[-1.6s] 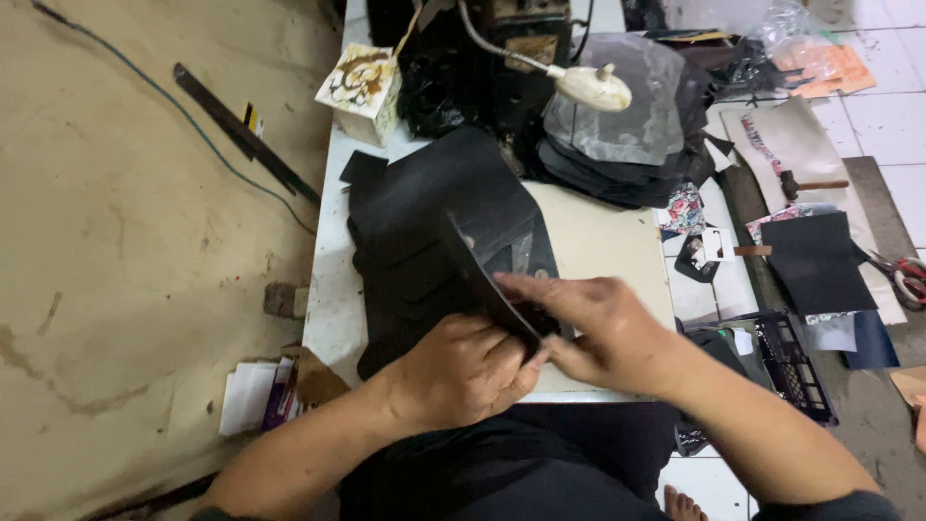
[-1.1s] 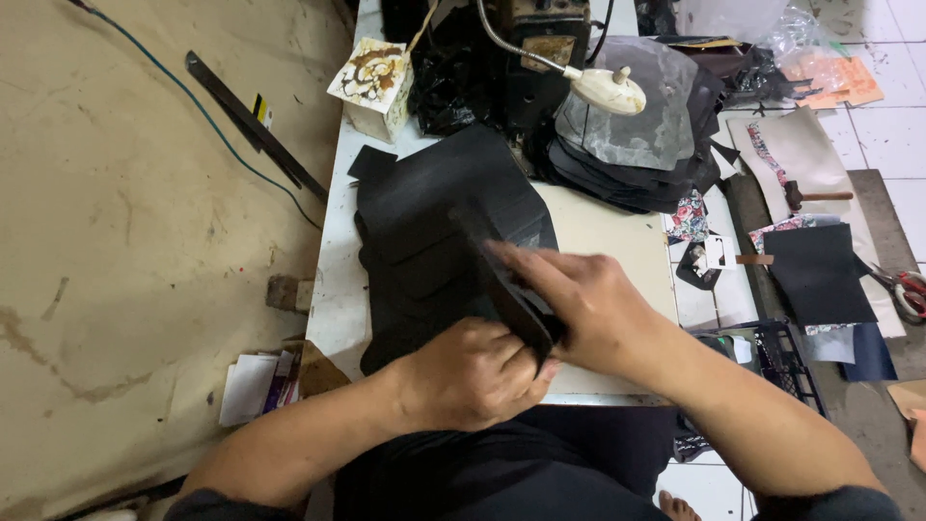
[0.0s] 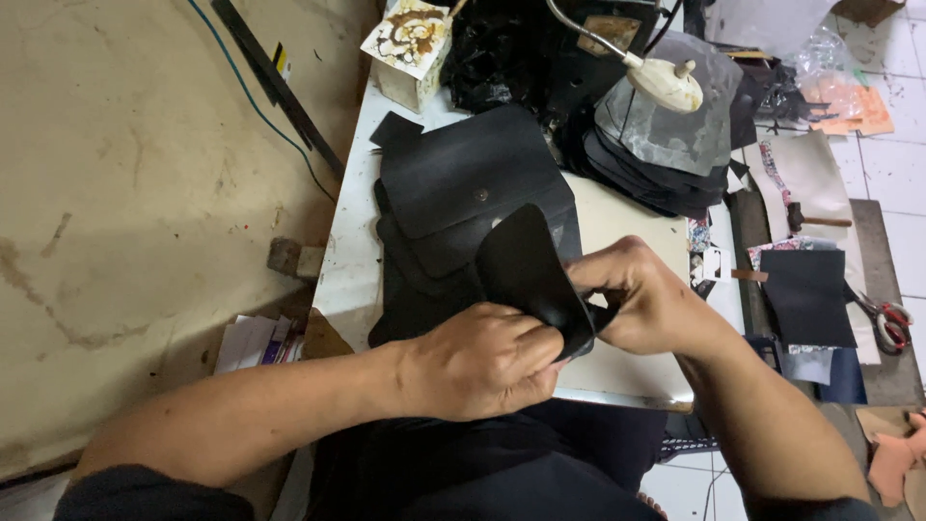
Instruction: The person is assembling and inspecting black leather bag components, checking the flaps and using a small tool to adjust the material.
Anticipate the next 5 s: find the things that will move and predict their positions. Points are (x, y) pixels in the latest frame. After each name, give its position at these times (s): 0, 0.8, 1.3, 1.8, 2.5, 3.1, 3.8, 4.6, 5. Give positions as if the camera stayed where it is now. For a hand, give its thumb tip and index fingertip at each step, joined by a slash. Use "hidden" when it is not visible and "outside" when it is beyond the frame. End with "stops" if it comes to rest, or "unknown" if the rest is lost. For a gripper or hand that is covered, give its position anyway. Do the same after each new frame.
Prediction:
black leather flap with a straight white band: (527, 275) (527, 239) (540, 288) (498, 308) (508, 315) (517, 353) (521, 312) (544, 349) (520, 335)
black leather flap with a patchy white and grey back: (586, 301) (557, 277) (610, 277) (558, 258) (578, 285) (585, 313) (585, 265) (637, 229) (638, 198)
left hand: (559, 363)/(534, 370) (582, 292)/(513, 305) (522, 332)/(468, 349) (516, 259)/(512, 268) (506, 282)/(518, 272) (514, 316)/(521, 326) (502, 325)/(504, 300) (541, 394)/(526, 401) (503, 408)/(511, 370)
right hand: (549, 322)/(559, 328) (571, 284)/(592, 292) (623, 246)/(613, 248) (567, 278)/(558, 271) (584, 285)/(560, 276) (603, 310)/(590, 315) (616, 286)/(602, 271) (639, 220)/(640, 217) (668, 184)/(666, 189)

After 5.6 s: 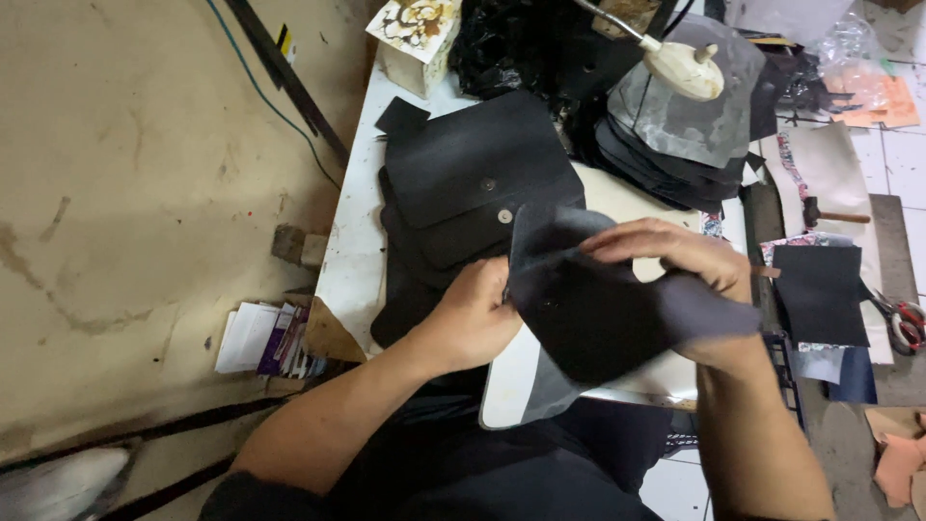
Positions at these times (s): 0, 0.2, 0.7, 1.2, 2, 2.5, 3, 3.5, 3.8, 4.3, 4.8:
black leather flap with a straight white band: (528, 373) (590, 397) (559, 360) (506, 352) (437, 328) (438, 318) (432, 323) (565, 346) (827, 347) (745, 234) hidden
black leather flap with a patchy white and grey back: (615, 297) (645, 227) (665, 202) (580, 283) (838, 241) (866, 210) (781, 171) (686, 126) stops
black leather flap with a metal snap: (475, 156) (475, 156) (475, 156) (475, 156) (475, 156) (475, 156) (475, 156) (475, 156) (475, 156) (475, 156) (459, 127)
left hand: (526, 299)/(512, 307) (573, 341)/(546, 355) (547, 333)/(501, 368) (539, 321)/(507, 338) (394, 305)/(414, 318) (409, 279)/(393, 245) (407, 287)/(385, 246) (545, 339)/(536, 305) (557, 261)/(556, 219) (506, 198)/(486, 143) (443, 168)/(453, 138)
right hand: (661, 293)/(599, 265) (670, 212)/(688, 255) (712, 170)/(824, 98) (590, 302)/(629, 319) outside outside unknown

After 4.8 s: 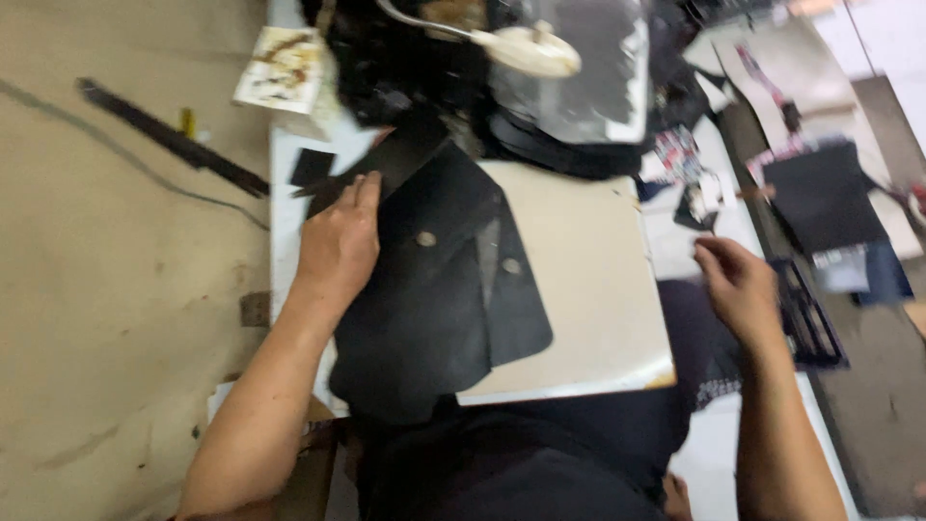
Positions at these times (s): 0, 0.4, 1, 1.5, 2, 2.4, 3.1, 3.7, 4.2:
black leather flap with a metal snap: (379, 162) (440, 248) (480, 253) (489, 286) (483, 282) (464, 282) (470, 280) (448, 261) (456, 259)
left hand: (372, 207)/(375, 174) (388, 292)/(399, 253) (392, 317)/(409, 259) (433, 331)/(442, 305) (450, 344)/(454, 326) (452, 343)/(444, 326) (441, 340)/(439, 324) (382, 285)/(352, 262) (440, 305)/(419, 281)
right hand: (696, 252)/(694, 242) (545, 286)/(534, 234) (518, 291)/(482, 278) (453, 349)/(451, 326) (465, 344)/(456, 329) (457, 331)/(444, 328) (454, 331)/(446, 323) (534, 316)/(509, 291) (521, 316)/(509, 306)

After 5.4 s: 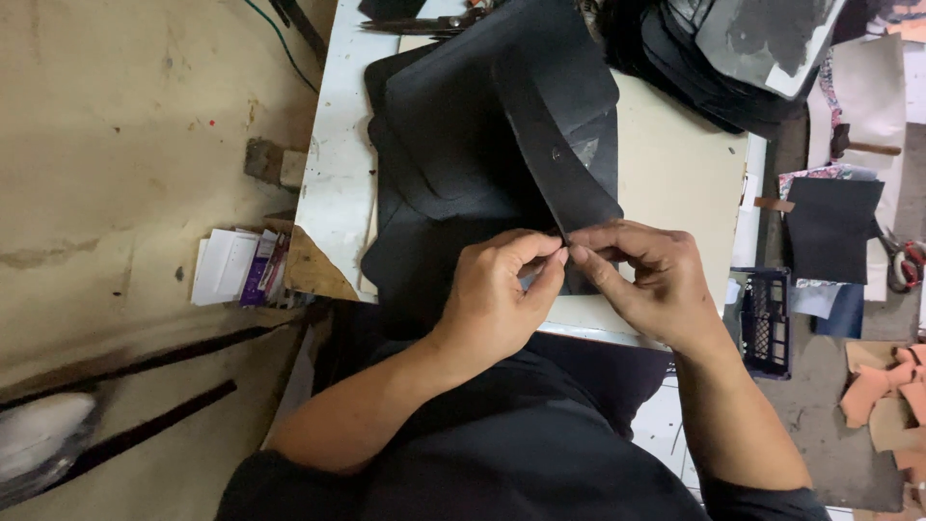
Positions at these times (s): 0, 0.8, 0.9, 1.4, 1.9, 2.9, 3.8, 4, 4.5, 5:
black leather flap with a metal snap: (556, 162) (559, 163) (560, 162) (558, 169) (559, 168) (572, 177) (600, 198) (606, 200) (600, 200) (594, 204)

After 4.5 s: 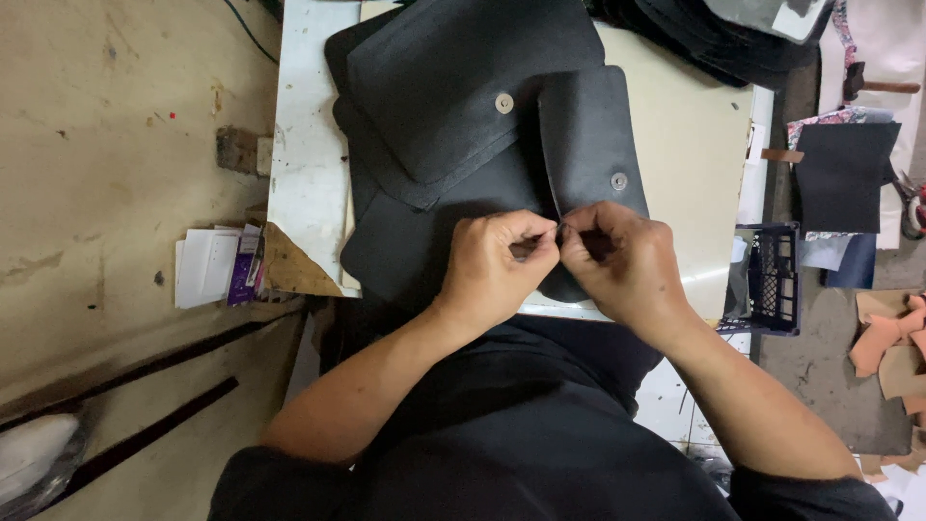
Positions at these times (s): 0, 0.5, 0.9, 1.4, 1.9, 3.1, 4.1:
black leather flap with a metal snap: (590, 174) (584, 178) (581, 180) (578, 177) (569, 175) (598, 190) (550, 204)
left hand: (554, 238)/(557, 236) (544, 232)/(549, 225) (544, 244)/(552, 233) (541, 245)/(547, 232) (564, 244)/(570, 223) (577, 234)/(610, 219) (581, 273)/(598, 246)
right hand: (569, 231)/(566, 229) (568, 233)/(561, 229) (557, 245)/(557, 239) (572, 255)/(568, 237) (623, 256)/(614, 244) (666, 219)/(695, 192) (679, 224)/(733, 203)

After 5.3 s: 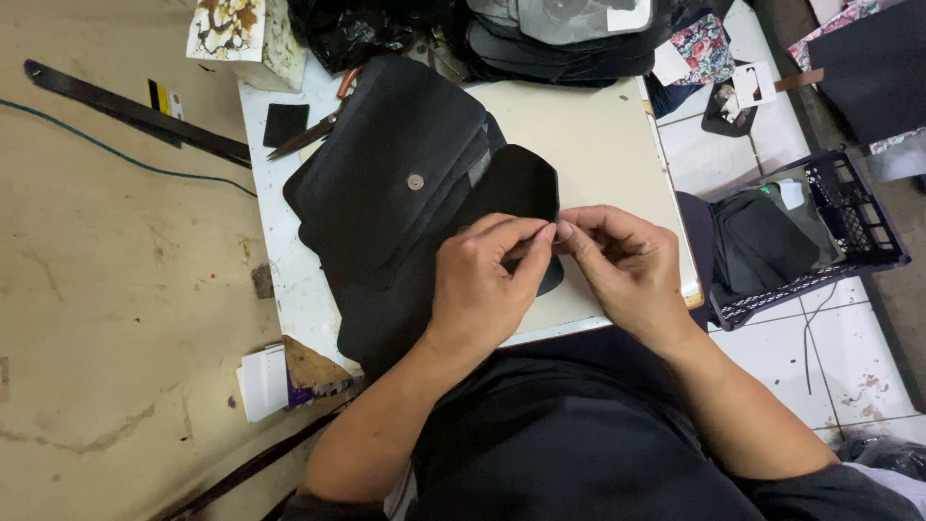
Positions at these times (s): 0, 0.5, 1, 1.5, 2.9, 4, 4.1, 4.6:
black leather flap with a metal snap: (499, 217) (499, 218) (487, 219) (470, 236) (459, 254) (478, 253) (472, 256) (451, 284)
left hand: (547, 233)/(549, 225) (542, 230)/(546, 227) (524, 223)/(533, 220) (514, 268)/(520, 254) (437, 272)/(455, 242) (423, 278)/(388, 249) (409, 270)/(367, 233) (436, 218)/(454, 183)
right hand: (555, 228)/(552, 222) (556, 230)/(551, 230) (552, 248)/(548, 217) (538, 269)/(534, 247) (541, 243)/(585, 138) (550, 239)/(539, 236) (551, 245)/(544, 241) (524, 266)/(508, 254)

